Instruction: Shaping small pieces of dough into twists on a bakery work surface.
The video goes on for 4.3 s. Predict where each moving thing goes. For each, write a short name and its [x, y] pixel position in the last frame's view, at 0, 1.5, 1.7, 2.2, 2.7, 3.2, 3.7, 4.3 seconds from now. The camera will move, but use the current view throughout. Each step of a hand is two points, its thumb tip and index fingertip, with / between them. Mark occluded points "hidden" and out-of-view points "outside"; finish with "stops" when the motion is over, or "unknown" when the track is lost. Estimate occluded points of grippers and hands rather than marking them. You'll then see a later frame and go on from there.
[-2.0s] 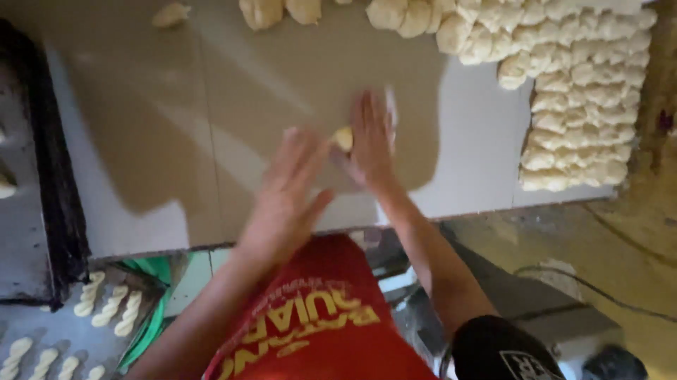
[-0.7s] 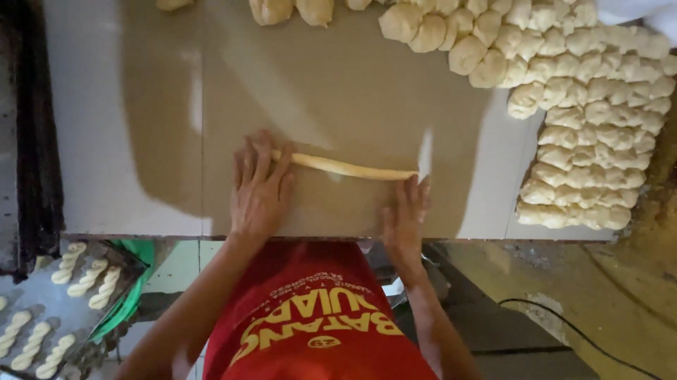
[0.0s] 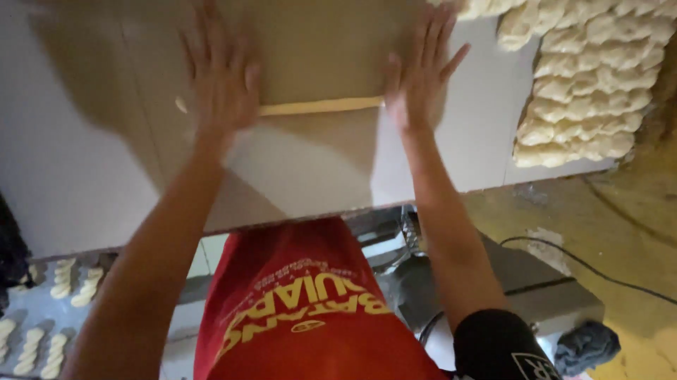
pale yellow dough piece: [301, 108] [296, 158] [304, 115] [311, 113] [302, 158] [319, 143] [325, 159] [325, 157]
left hand: [250, 77]/[233, 31] [290, 207]/[308, 170] [295, 118]/[280, 80] [223, 83]/[184, 50] [309, 207]/[300, 180] [273, 158]/[239, 114] [220, 165]/[195, 141] [262, 152]/[242, 108]
right hand: [389, 67]/[420, 28] [330, 216]/[345, 173] [332, 125]/[350, 89] [423, 98]/[436, 98] [324, 215]/[348, 171] [355, 167]/[420, 133] [414, 175]/[442, 165] [393, 135]/[439, 110]

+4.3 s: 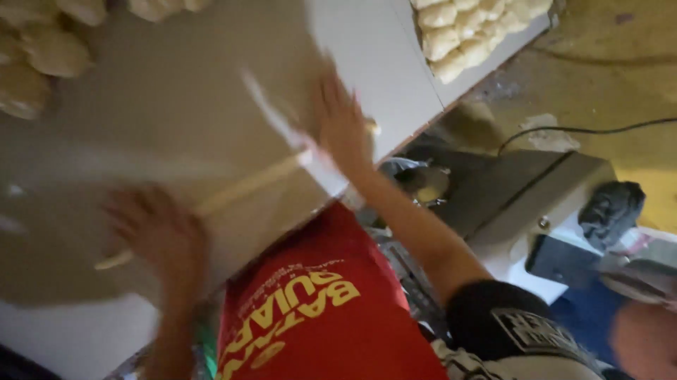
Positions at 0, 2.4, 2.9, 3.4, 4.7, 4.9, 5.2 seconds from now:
pale yellow dough piece: [243, 188] [241, 197] [266, 192] hidden [266, 221] [241, 223] [222, 178]
left hand: [182, 216]/[144, 191] [229, 246]/[213, 218] [245, 202]/[243, 190] unknown
right hand: [297, 132]/[316, 87] [437, 237]/[437, 228] [593, 191]/[622, 193] [595, 272]/[589, 251] [520, 223]/[535, 204] [318, 261]/[315, 227] [273, 139]/[267, 101]

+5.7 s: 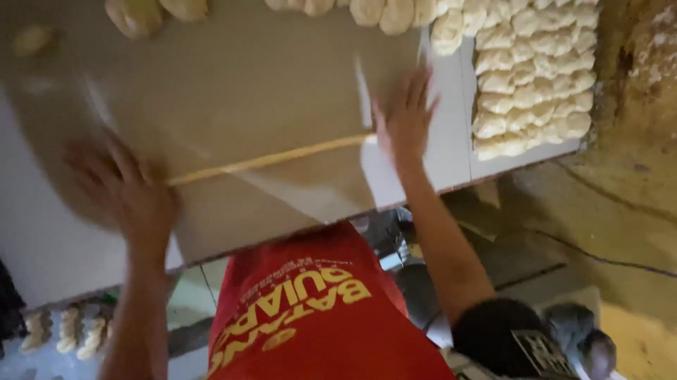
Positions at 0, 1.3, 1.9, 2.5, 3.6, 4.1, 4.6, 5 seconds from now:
pale yellow dough piece: [264, 160] [213, 183] [389, 219] [225, 188] [209, 111] [229, 87] [247, 79] [249, 72]
left hand: [145, 156]/[103, 133] [194, 209]/[181, 205] [347, 225]/[355, 198] [176, 195]/[157, 199] [175, 55]/[138, 32] [210, 48]/[204, 37] [289, 69]/[282, 72] [299, 72]/[288, 58]
right hand: [373, 101]/[408, 74] [330, 154]/[340, 147] [408, 140]/[414, 139] [289, 162]/[298, 155] [212, 136]/[235, 97] [230, 89]/[252, 43] [307, 110]/[320, 86] [305, 60]/[314, 59]

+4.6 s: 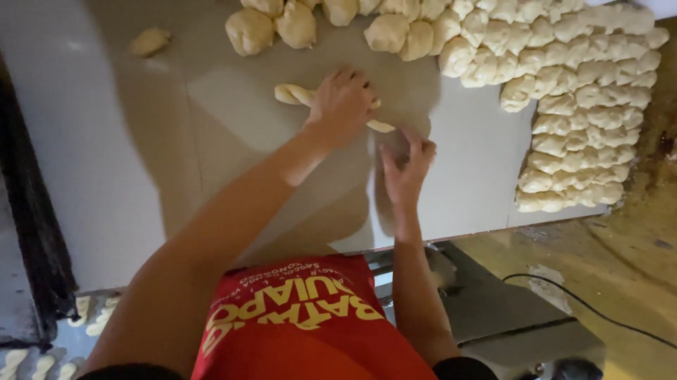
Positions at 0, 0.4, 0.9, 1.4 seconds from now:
left hand: [373, 104]/[365, 105] [380, 108]/[372, 92] [362, 83]/[373, 54] [295, 114]/[293, 80]
right hand: [383, 146]/[400, 126] [396, 102]/[403, 102] [369, 116]/[360, 108] [412, 99]/[390, 96]

